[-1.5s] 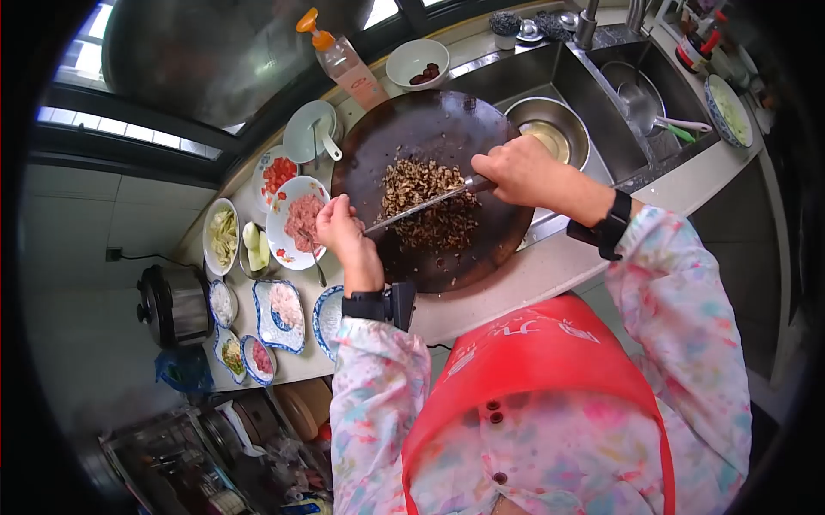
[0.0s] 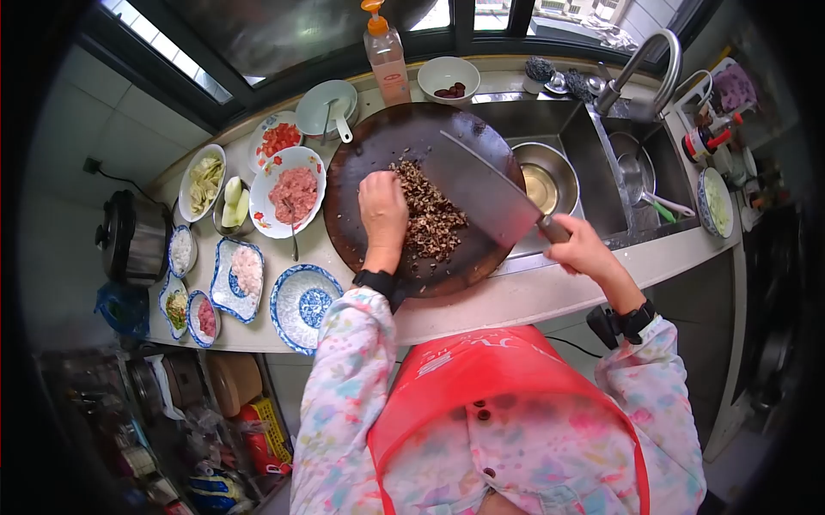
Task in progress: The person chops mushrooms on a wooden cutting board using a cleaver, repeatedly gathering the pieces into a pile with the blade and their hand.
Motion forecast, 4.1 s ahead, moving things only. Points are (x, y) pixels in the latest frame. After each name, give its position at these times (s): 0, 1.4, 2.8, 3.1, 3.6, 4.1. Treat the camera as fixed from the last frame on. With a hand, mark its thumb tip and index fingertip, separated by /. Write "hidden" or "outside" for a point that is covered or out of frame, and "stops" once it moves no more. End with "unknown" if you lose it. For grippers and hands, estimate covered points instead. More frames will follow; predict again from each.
steel cleaver with dark handle: (487, 196) (472, 169) (437, 246) (445, 246) (438, 223) (431, 207)
pile of chopped mushrooms: (427, 212) (420, 233) stops
left hand: (396, 181)/(394, 178) (356, 226)/(351, 213) (343, 175)/(336, 166) (375, 189)/(372, 188) (356, 176)/(355, 180) (336, 163)/(341, 179)
right hand: (550, 252)/(544, 235) (526, 212)/(525, 202) (501, 280)/(500, 256) (510, 271)/(510, 253) (513, 231)/(514, 221) (503, 209)/(503, 201)

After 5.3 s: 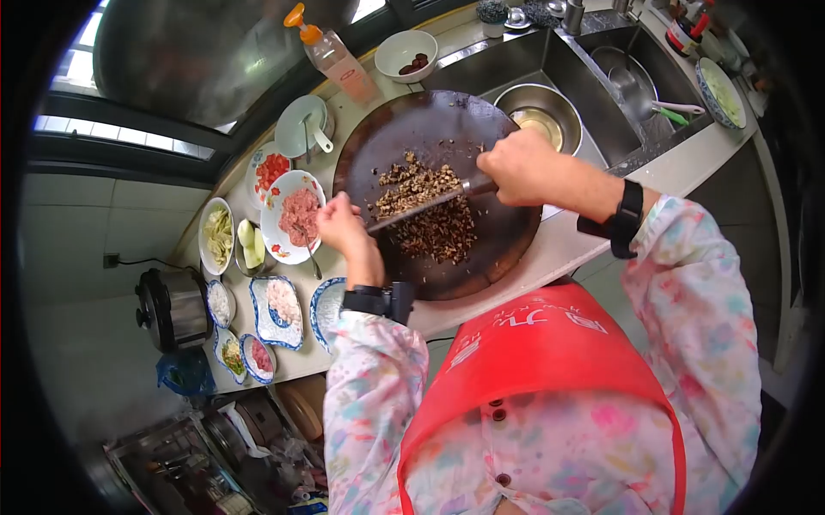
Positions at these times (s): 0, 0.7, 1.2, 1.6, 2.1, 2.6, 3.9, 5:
steel cleaver with dark handle: (431, 205) (462, 260) (442, 214) (441, 200) (441, 190) (464, 151) (415, 242) (513, 138)
pile of chopped mushrooms: (424, 210) (424, 210) (417, 195) (423, 196) (423, 196) (431, 196) (402, 213) (437, 196)
left hand: (344, 192)/(344, 199) (373, 231)/(371, 237) (352, 200)/(352, 205) (348, 187)/(348, 191) (356, 170)/(355, 174) (387, 170)/(388, 158) (402, 259)/(399, 257) (386, 159)/(384, 156)
right hand: (508, 185)/(503, 176) (543, 236)/(535, 224) (518, 191)/(510, 182) (515, 183)/(511, 176) (518, 178)/(511, 170) (531, 177)/(529, 162) (478, 252)/(446, 229) (560, 163)/(549, 151)

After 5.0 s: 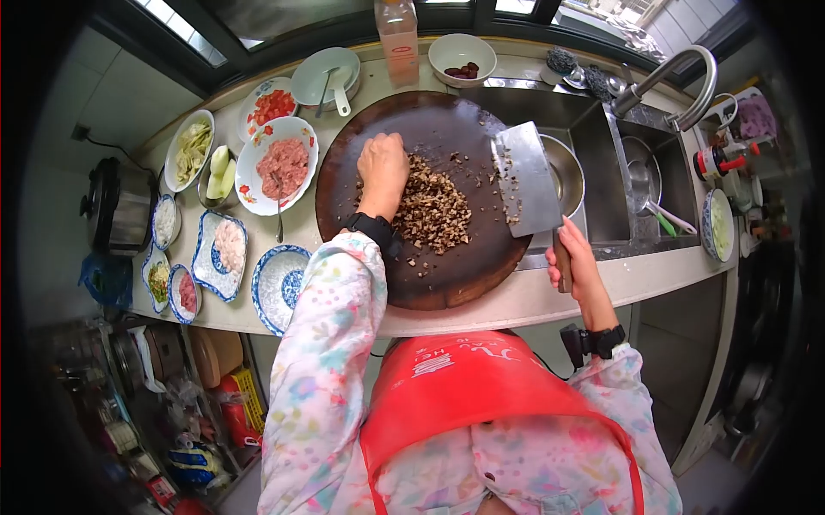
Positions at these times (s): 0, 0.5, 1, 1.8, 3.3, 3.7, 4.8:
steel cleaver with dark handle: (528, 187) (424, 200) (437, 229) (445, 218) (431, 208) (435, 226) (428, 239)
pile of chopped mushrooms: (428, 206) (408, 209) stops
left hand: (398, 149)/(397, 145) (385, 206)/(383, 203) (357, 166)/(351, 167) (358, 173)/(350, 176) (343, 153)/(341, 157) (343, 167)/(338, 171) (342, 189)/(340, 194)
right hand: (562, 229)/(554, 213) (485, 250)/(480, 215) (483, 252)/(489, 232) (514, 225)/(518, 212) (512, 217)/(517, 201) (514, 249)/(518, 233) (506, 257)/(507, 243)

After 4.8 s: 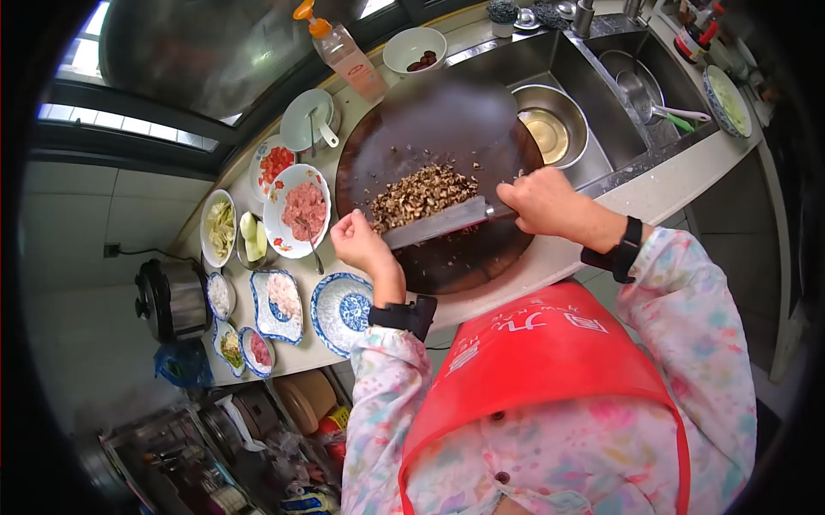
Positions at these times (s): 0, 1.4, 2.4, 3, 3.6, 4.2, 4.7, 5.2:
steel cleaver with dark handle: (445, 223) (455, 212) (441, 195) (444, 205) (440, 211) (434, 205) (437, 218) (438, 203)
left hand: (355, 208)/(356, 214) (368, 179)/(365, 184) (349, 166)/(346, 171) (354, 177)/(351, 182) (349, 185)/(349, 191) (346, 181)/(345, 186) (348, 186)/(346, 192) (349, 173)/(349, 177)
right hand: (522, 211)/(517, 198) (533, 214)/(526, 194) (525, 192)/(519, 175) (520, 201)/(513, 189) (519, 209)/(514, 196) (505, 198)/(500, 187) (509, 219)/(505, 205) (513, 206)/(508, 194)

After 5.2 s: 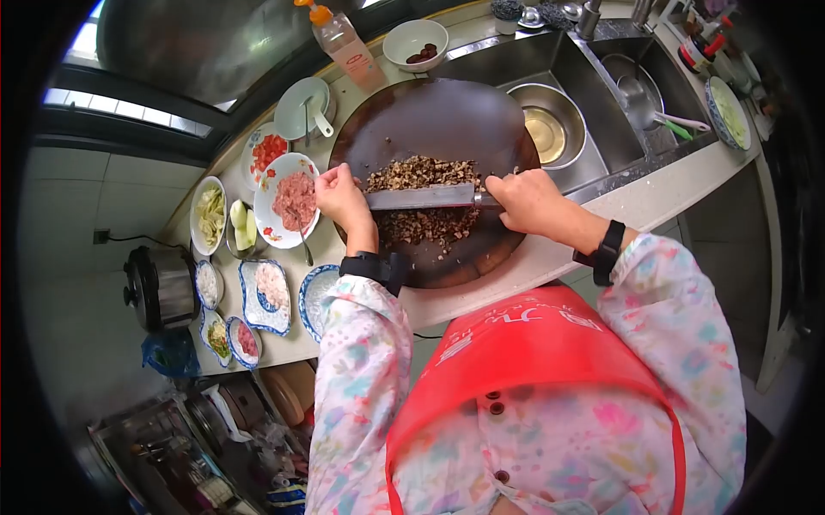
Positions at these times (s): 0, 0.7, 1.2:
right hand: (508, 205)/(503, 193) (510, 195)/(505, 183) (514, 225)/(512, 211)

